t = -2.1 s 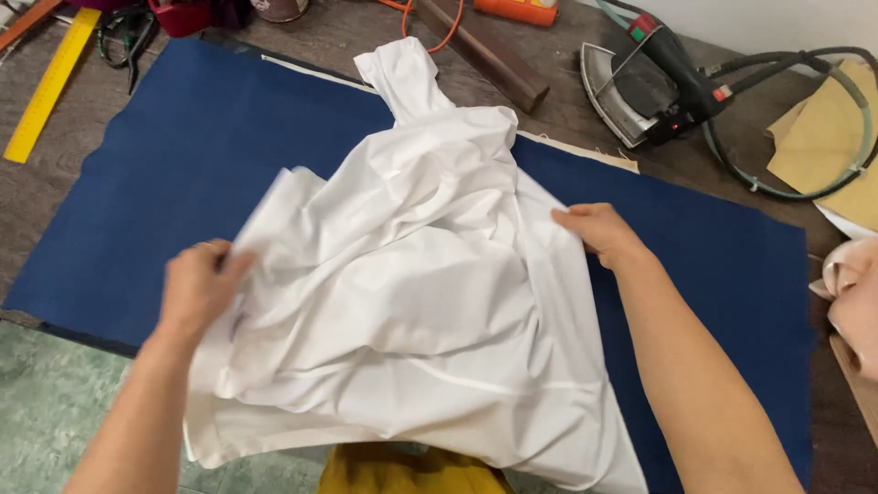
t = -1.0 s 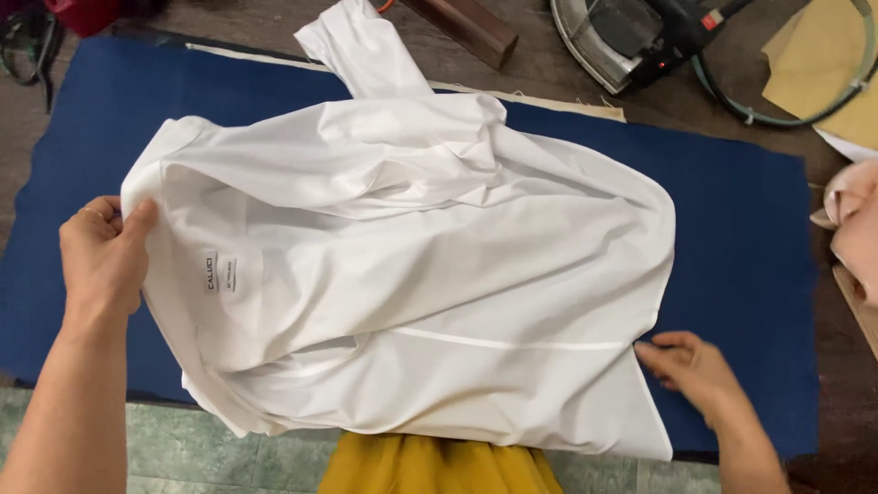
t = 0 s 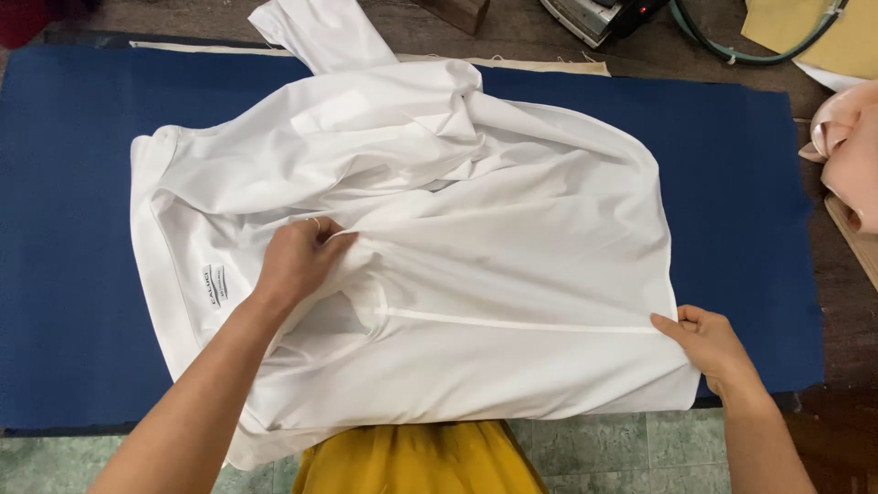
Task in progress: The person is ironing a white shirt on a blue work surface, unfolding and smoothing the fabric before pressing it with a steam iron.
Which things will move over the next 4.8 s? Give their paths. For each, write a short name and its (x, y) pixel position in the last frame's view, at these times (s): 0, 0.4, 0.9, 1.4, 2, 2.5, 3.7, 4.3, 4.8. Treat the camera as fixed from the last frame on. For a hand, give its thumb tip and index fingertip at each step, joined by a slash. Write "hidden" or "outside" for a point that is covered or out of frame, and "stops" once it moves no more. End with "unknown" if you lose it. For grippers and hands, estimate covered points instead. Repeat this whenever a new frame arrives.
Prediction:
white shirt: (412, 261) (411, 262) (414, 264) (445, 238) (605, 249) (541, 243) (406, 266) (419, 261) (428, 246)
left hand: (352, 236)/(342, 250) (348, 231)/(320, 254) (192, 275)/(123, 268) (362, 278)/(354, 249) (418, 220)/(422, 191) (100, 358)/(69, 358) (108, 194)/(111, 228) (98, 157)/(119, 178) (358, 263)/(356, 265)
right hand: (653, 316)/(688, 335) (656, 318)/(680, 337) (662, 335)/(685, 345) (458, 213)/(451, 207) outside/(871, 187) (839, 103)/(768, 57) (595, 221)/(633, 185) (647, 228)/(654, 235) (663, 137)/(658, 134)

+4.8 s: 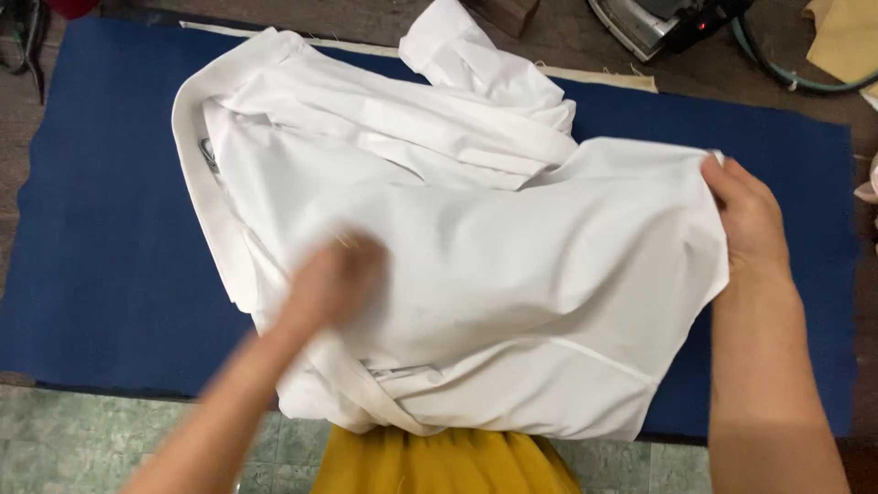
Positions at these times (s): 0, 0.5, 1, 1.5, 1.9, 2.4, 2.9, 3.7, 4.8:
white shirt: (446, 247) (340, 256) (323, 267) (404, 249) (443, 248) (440, 217) (436, 224) (433, 239) (430, 223)
left hand: (375, 256)/(373, 257) (407, 287)/(417, 275) (374, 275)/(380, 256) (350, 250)/(359, 233) (351, 165)/(305, 109) (327, 103)/(292, 71) (307, 325)/(308, 316) (274, 336)/(274, 320) (205, 122)/(199, 125)
right hand: (703, 161)/(699, 156) (104, 405)/(125, 389) (63, 479)/(67, 453) (543, 198)/(540, 180) (689, 207)/(695, 200) (686, 128)/(697, 124) (607, 315)/(612, 306) (662, 370)/(664, 361) (677, 106)/(695, 111)

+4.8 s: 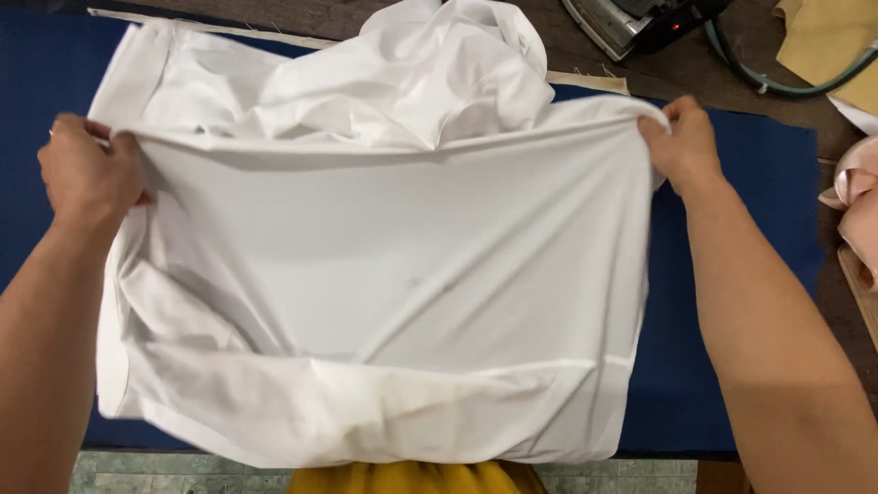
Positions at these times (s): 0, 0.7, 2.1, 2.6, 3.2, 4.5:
white shirt: (384, 247) (404, 252) (390, 247) (392, 246) (391, 251) (428, 242)
left hand: (113, 138)/(105, 142) (237, 347)/(212, 349) (233, 237)/(231, 239) (243, 201)/(229, 164) (247, 200)/(227, 162) (132, 265)/(86, 271)
right hand: (644, 117)/(662, 123) (632, 309)/(654, 304) (693, 175)/(681, 178) (603, 114)/(617, 112) (674, 114)/(684, 100) (296, 311)/(261, 280)

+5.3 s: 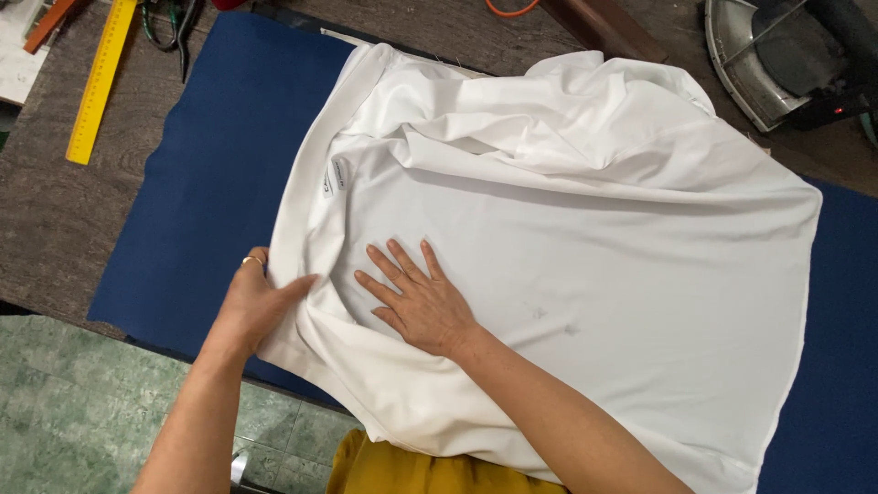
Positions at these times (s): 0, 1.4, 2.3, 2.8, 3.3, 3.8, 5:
white shirt: (542, 268) (465, 248) (468, 243) (463, 248) (463, 248) (463, 248) (521, 260)
black steam iron: (785, 62) (785, 62) (785, 62) (813, 32) (834, 45) (759, 291) (616, 392)
left hand: (321, 281)/(285, 258) (452, 298)/(469, 244) (483, 258)/(477, 200) (476, 258)/(481, 195) (472, 260)/(471, 200) (486, 271)/(476, 210) (464, 437)/(449, 418)
right hand: (372, 312)/(356, 273) (762, 421)/(773, 450) (727, 314)/(759, 281) (873, 25)/outside outside/(852, 21) (775, 282)/(780, 282) (552, 410)/(618, 410)

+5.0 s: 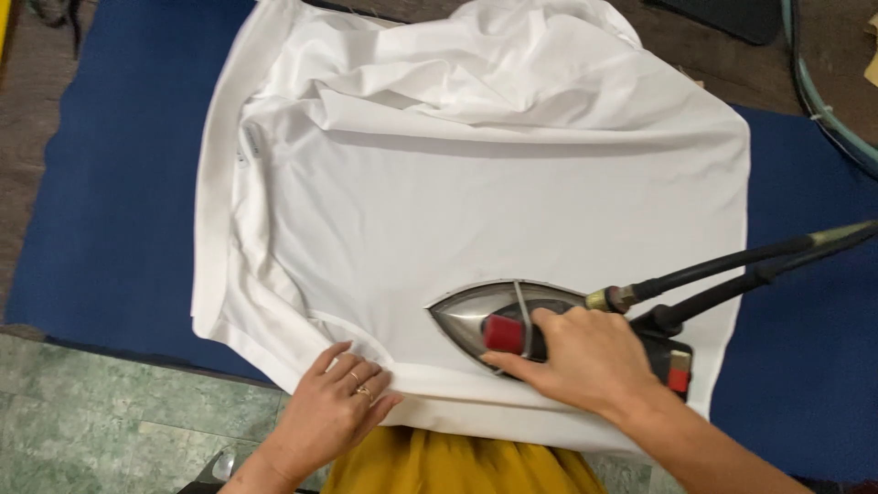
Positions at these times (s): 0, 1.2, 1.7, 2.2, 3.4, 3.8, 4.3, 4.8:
white shirt: (466, 220) (449, 210) (441, 217) (437, 220) (458, 222) stops
black steam iron: (556, 336) (360, 282) (682, 323) (739, 351) (707, 253) (773, 242) (650, 224) (422, 185)
left hand: (403, 396)/(388, 379) (186, 224)/(201, 238) unknown
right hand: (485, 357)/(553, 352) (277, 296)/(331, 295) (621, 324)/(667, 326) (685, 377)/(730, 369) (651, 224)/(698, 251) (733, 217)/(762, 243) (612, 209)/(669, 240) (361, 158)/(437, 177)

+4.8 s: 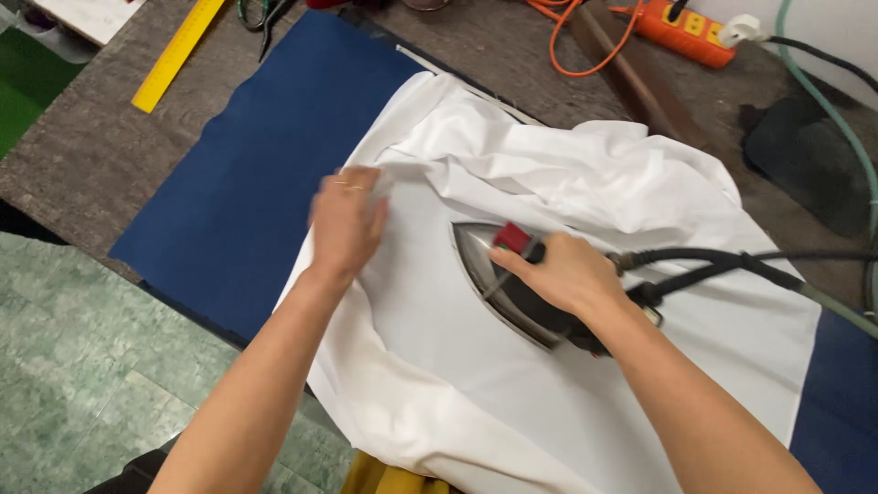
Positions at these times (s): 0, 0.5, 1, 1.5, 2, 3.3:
white shirt: (542, 316) (526, 304) (518, 296) (528, 288) (536, 301) (525, 307)
black steam iron: (538, 285) (454, 265) (417, 288) (425, 292) (470, 237) (783, 462)
left hand: (386, 208)/(378, 178) (332, 241)/(312, 241) (324, 215)/(324, 214) (333, 200)/(340, 195) (319, 239)/(324, 233) (296, 251)/(298, 253)
right hand: (489, 243)/(549, 279) (405, 228)/(465, 250) (373, 259)/(430, 290) (360, 290)/(416, 294) (426, 204)/(471, 223) (764, 429)/(826, 489)

